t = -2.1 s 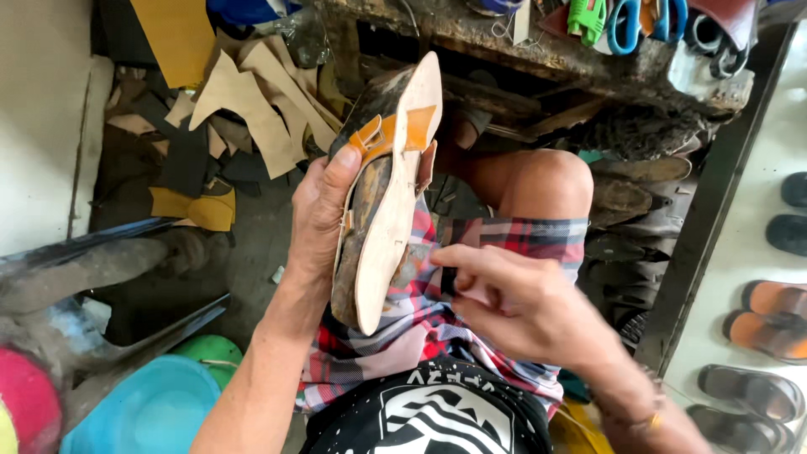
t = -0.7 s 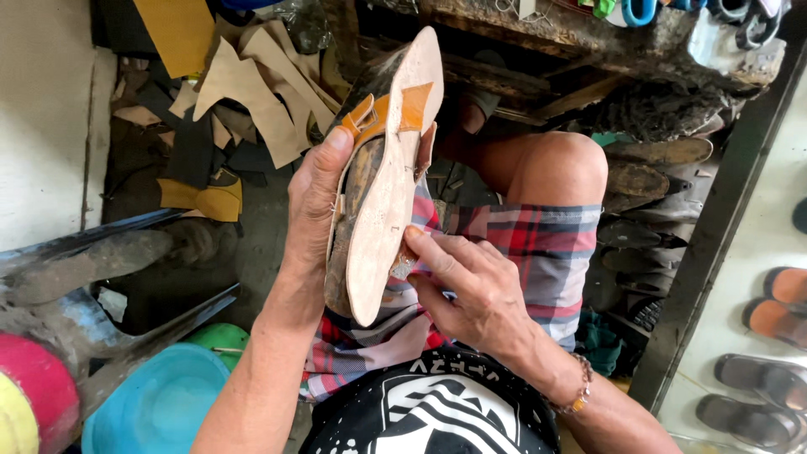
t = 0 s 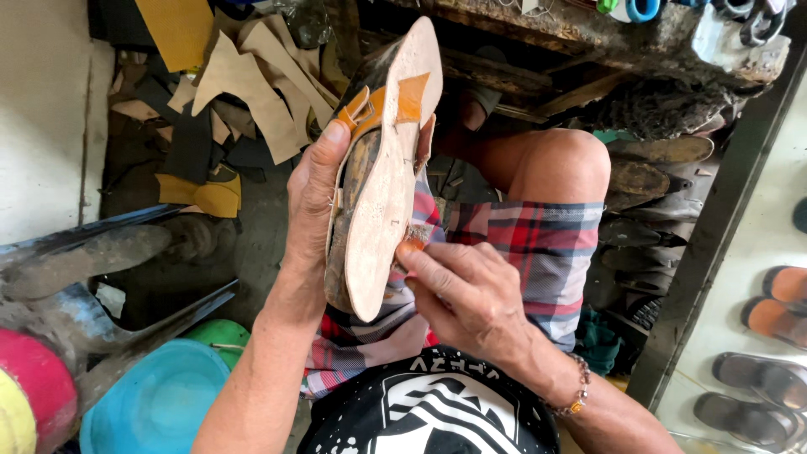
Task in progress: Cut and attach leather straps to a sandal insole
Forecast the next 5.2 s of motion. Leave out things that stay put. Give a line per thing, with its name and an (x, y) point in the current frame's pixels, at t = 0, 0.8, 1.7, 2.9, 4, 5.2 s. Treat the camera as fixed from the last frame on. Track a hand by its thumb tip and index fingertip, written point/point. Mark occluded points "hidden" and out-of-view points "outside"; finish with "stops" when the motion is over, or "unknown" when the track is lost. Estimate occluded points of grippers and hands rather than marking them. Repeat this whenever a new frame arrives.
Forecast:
left hand: (339, 123)/(400, 104) (353, 112)/(358, 140) (359, 114)/(374, 126) (339, 124)/(353, 147) (321, 117)/(391, 98) (337, 119)/(400, 127)
right hand: (415, 271)/(405, 249) (422, 270)/(395, 254) (429, 261)/(421, 228) outside (518, 273)/(474, 196) (401, 341)/(413, 207)

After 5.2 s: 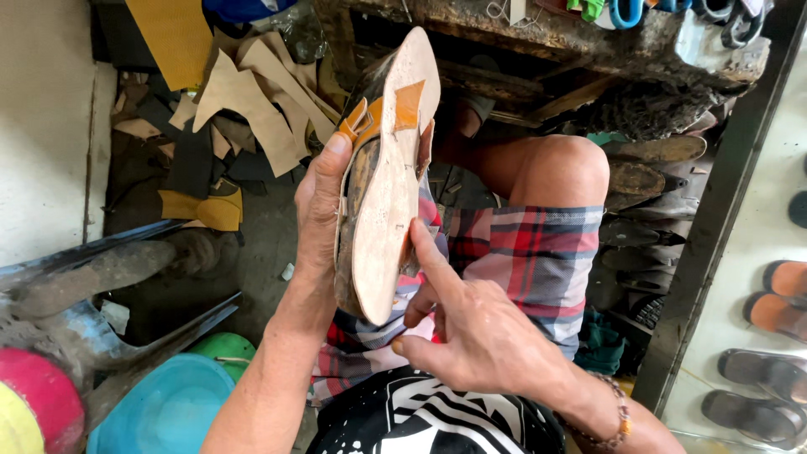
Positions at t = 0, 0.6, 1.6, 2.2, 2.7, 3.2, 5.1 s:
left hand: (341, 136)/(400, 141) (339, 134)/(397, 110) (344, 142)/(376, 155) (343, 138)/(392, 127) (345, 133)/(393, 111) (340, 135)/(396, 106) (349, 157)/(342, 148)
right hand: (407, 347)/(415, 217) (397, 390)/(396, 261) (388, 371)/(410, 240) (398, 350)/(412, 225) (404, 336)/(415, 224) (391, 378)/(393, 275) outside

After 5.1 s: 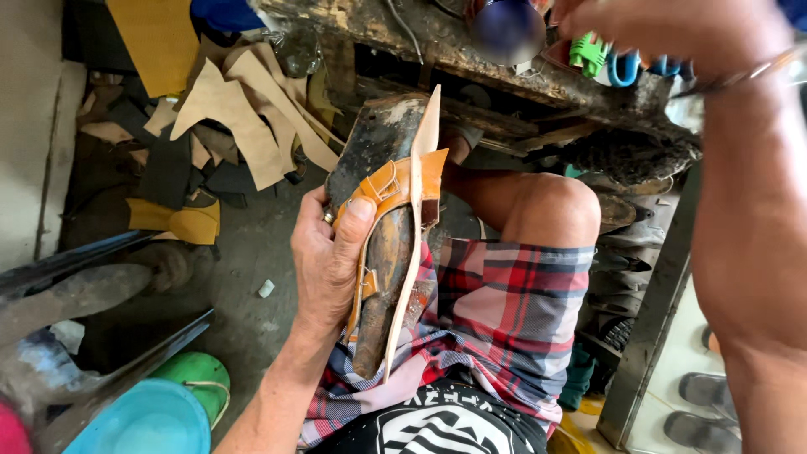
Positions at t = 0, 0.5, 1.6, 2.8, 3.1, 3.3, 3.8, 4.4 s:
right hand: (555, 46)/(563, 40) (516, 272)/(476, 209) (468, 244)/(437, 183) (442, 254)/(434, 173) (464, 251)/(468, 185) (448, 274)/(444, 173) (441, 285)/(423, 185) (446, 163)/(463, 123)

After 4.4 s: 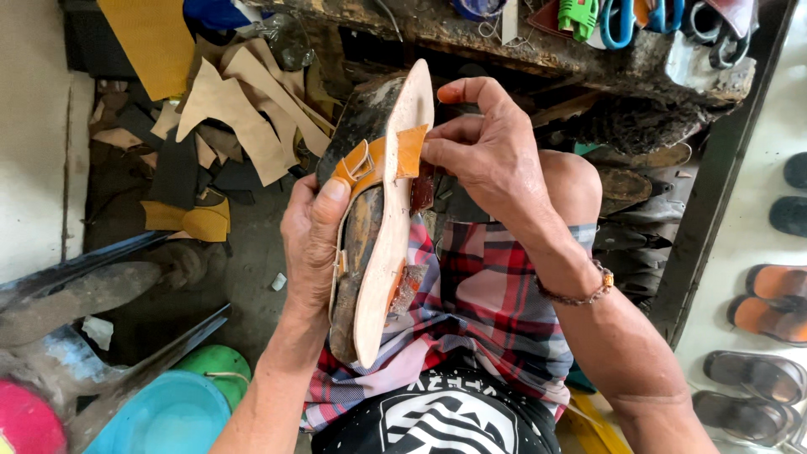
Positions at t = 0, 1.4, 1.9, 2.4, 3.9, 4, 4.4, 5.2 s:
right hand: (425, 147)/(440, 103) (590, 43)/(588, 12) unknown

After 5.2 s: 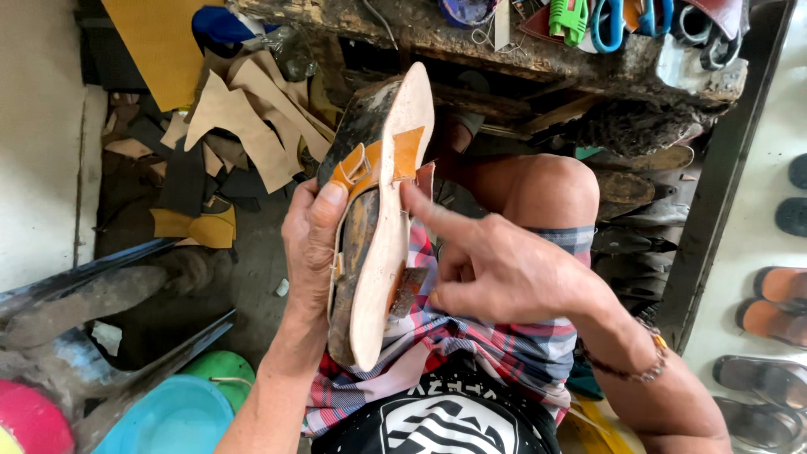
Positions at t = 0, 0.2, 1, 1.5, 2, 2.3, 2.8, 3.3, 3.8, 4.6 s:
right hand: (442, 292)/(404, 180) (440, 277)/(406, 171) (435, 272)/(396, 170) (438, 273)/(407, 161) (452, 295)/(399, 184) (457, 297)/(394, 189) (443, 278)/(400, 182) (536, 80)/(528, 62) (544, 13)/(540, 17) (517, 124)/(478, 46)

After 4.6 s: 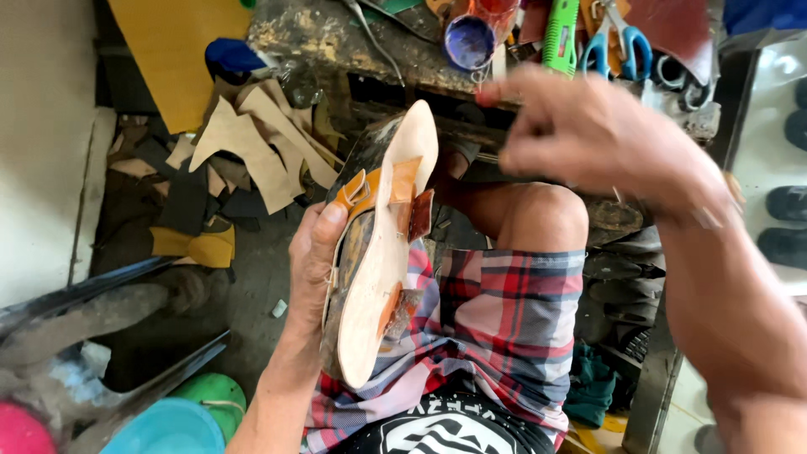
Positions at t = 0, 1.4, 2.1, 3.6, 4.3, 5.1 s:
right hand: (514, 161)/(478, 91) (445, 291)/(402, 191) (452, 304)/(400, 220) (453, 275)/(401, 209) (446, 277)/(406, 185) (448, 292)/(401, 214)

